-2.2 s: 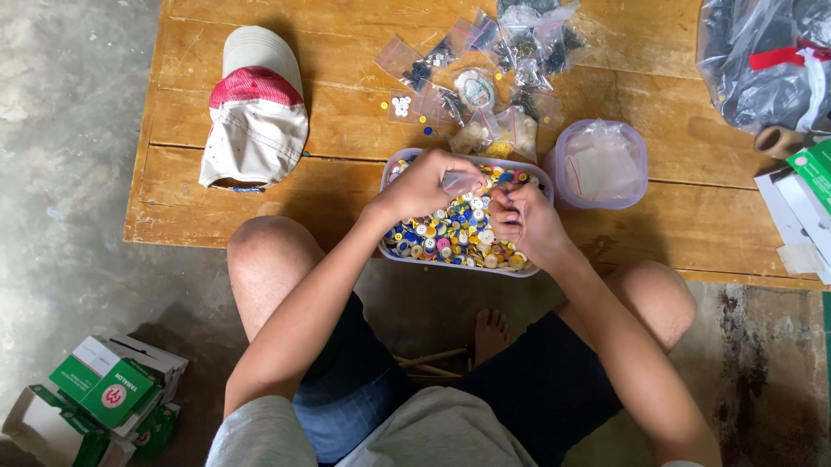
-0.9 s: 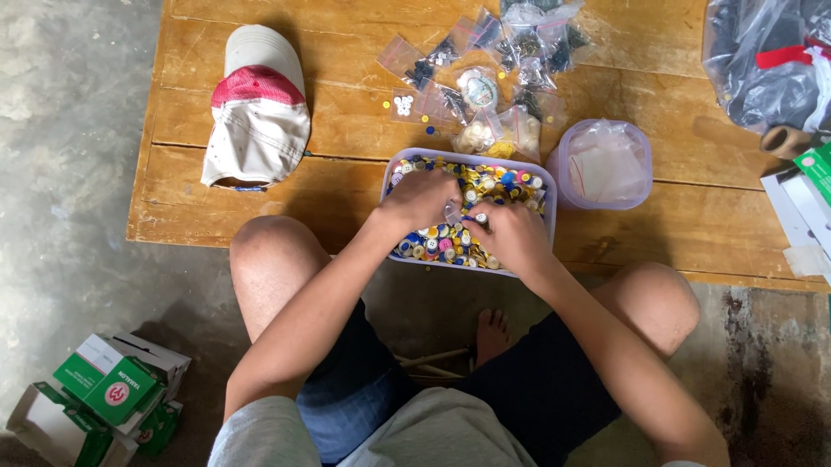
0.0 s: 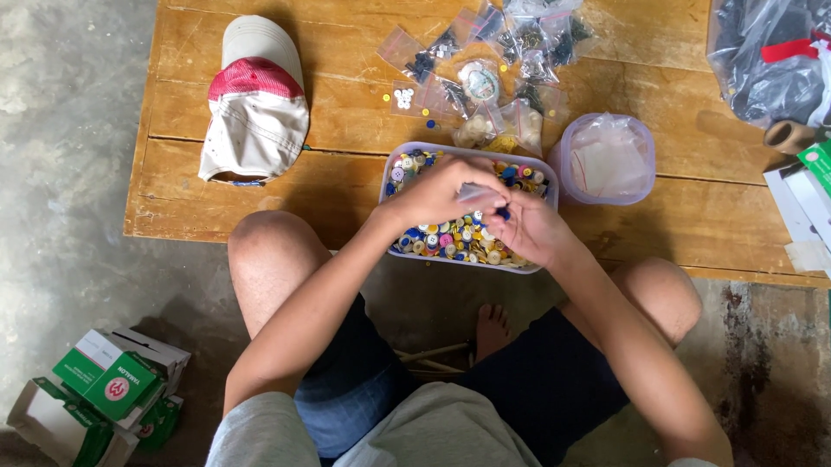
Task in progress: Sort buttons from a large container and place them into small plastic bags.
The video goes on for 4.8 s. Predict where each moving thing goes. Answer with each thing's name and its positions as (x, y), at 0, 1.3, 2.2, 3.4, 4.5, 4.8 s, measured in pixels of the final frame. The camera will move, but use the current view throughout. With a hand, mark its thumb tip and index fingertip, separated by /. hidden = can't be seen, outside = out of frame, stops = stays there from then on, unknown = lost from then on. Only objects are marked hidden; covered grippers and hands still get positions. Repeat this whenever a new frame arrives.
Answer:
small clear zip bag: (475, 197) (421, 212) (417, 224) (467, 201) (481, 222) (485, 223)
left hand: (499, 200)/(512, 199) (418, 238)/(427, 224) (415, 240)/(422, 222) (469, 210)/(486, 206) (489, 221)/(499, 211) (489, 218)/(507, 214)
right hand: (499, 186)/(493, 197) (456, 233)/(454, 229) (455, 230)/(455, 228) (491, 177)/(468, 192) (512, 167)/(477, 190) (508, 168)/(477, 192)

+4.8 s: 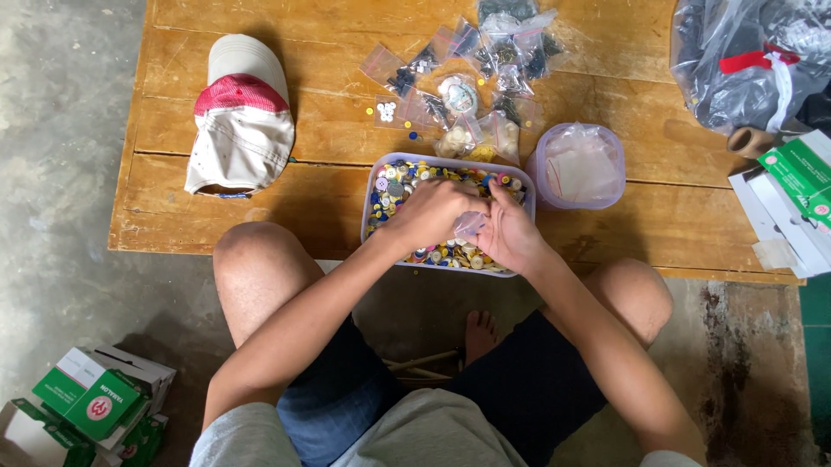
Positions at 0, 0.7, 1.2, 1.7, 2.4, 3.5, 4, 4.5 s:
small clear zip bag: (469, 226) (435, 184) (452, 182) (462, 197) (472, 208) (471, 196) (469, 195) (476, 205)
handful of blue buttons: (485, 217) (491, 206) (501, 205) (502, 201) (508, 187) (510, 175) (499, 187) (490, 198)
left hand: (472, 220)/(489, 216) (461, 181)/(447, 197) (467, 178)/(467, 181) (475, 214)/(471, 193) (489, 227)/(476, 207) (488, 210)/(472, 194) (473, 209)/(467, 189) (480, 222)/(471, 201)
right hand: (489, 173)/(461, 196) (477, 206)/(462, 199) (504, 207)/(484, 181) (503, 197)/(487, 179) (506, 200)/(496, 166) (507, 182)/(499, 155) (496, 191)/(496, 168) (490, 210)/(500, 180)

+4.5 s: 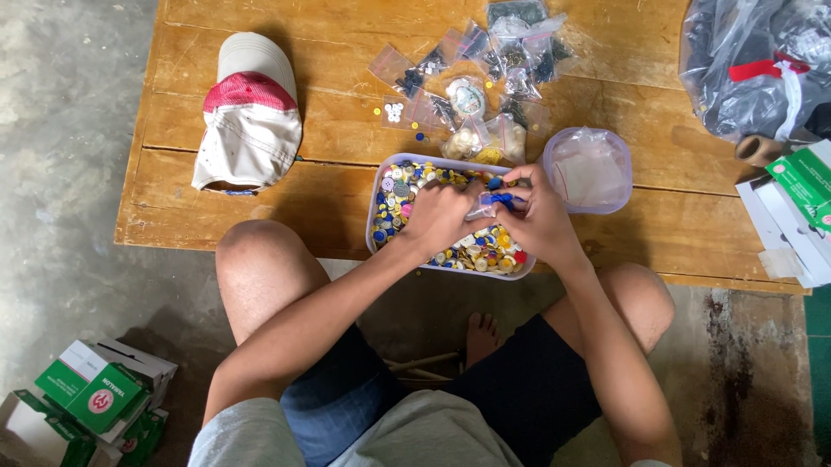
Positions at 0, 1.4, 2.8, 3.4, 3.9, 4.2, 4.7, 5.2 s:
small clear zip bag: (483, 206) (482, 202) (487, 199) (484, 181) (447, 158) (457, 166) (466, 178) (488, 207)
handful of blue buttons: (497, 200) (496, 195) (484, 201) (469, 214) (446, 183) (453, 193) (459, 188) hidden
left hand: (487, 223)/(479, 203) (485, 222)/(477, 193) (496, 215)/(491, 194) (500, 192)/(493, 172) (443, 131)/(439, 142) (478, 164)/(466, 163) (479, 199)/(470, 182) (483, 222)/(484, 210)
right hand: (497, 212)/(509, 182) (511, 205)/(503, 174) (498, 196)/(515, 175) (509, 172)/(520, 151) (499, 202)/(500, 193) (503, 200)/(501, 196) (500, 200)/(499, 194) (497, 193)/(493, 195)

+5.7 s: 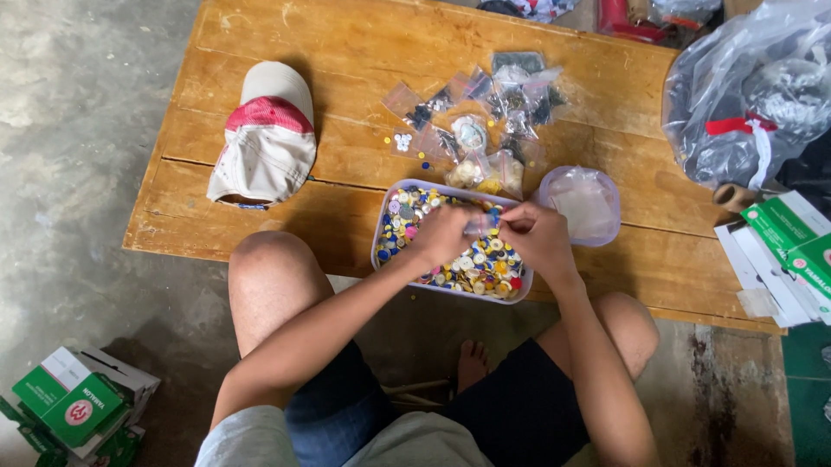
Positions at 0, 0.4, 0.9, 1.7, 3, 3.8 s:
small clear zip bag: (480, 224) (465, 200) (466, 213) (458, 219) (437, 196) (453, 222)
handful of blue buttons: hidden hidden (459, 215) (452, 222) (442, 217) (451, 223)
left hand: (476, 238)/(482, 237) (481, 209)/(487, 199) (472, 227)/(474, 224) (469, 227)/(473, 207) (461, 195)/(446, 178) (470, 226)/(474, 218)
right hand: (497, 230)/(501, 218) (492, 221)/(487, 209) (480, 228)/(483, 215) (491, 225)/(493, 219) (488, 241)/(484, 239) (489, 247)/(489, 239)

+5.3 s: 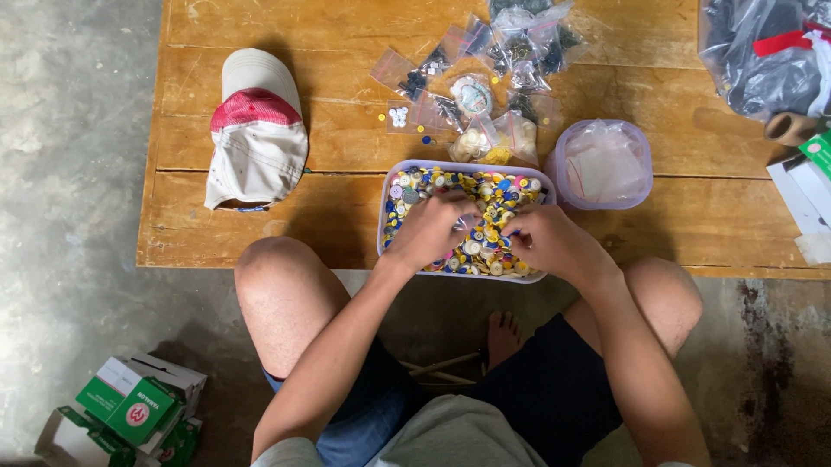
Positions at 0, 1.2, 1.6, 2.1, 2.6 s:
small clear zip bag: (465, 222) (466, 218) (453, 207) stops
left hand: (465, 226)/(481, 219) (483, 218)/(496, 212) (482, 203)/(489, 197) (481, 201)/(486, 195) (485, 203)/(479, 176)
right hand: (515, 236)/(502, 233) (500, 222)/(502, 212) (504, 210)/(502, 198) (501, 214)/(500, 195) (494, 209)/(489, 192)

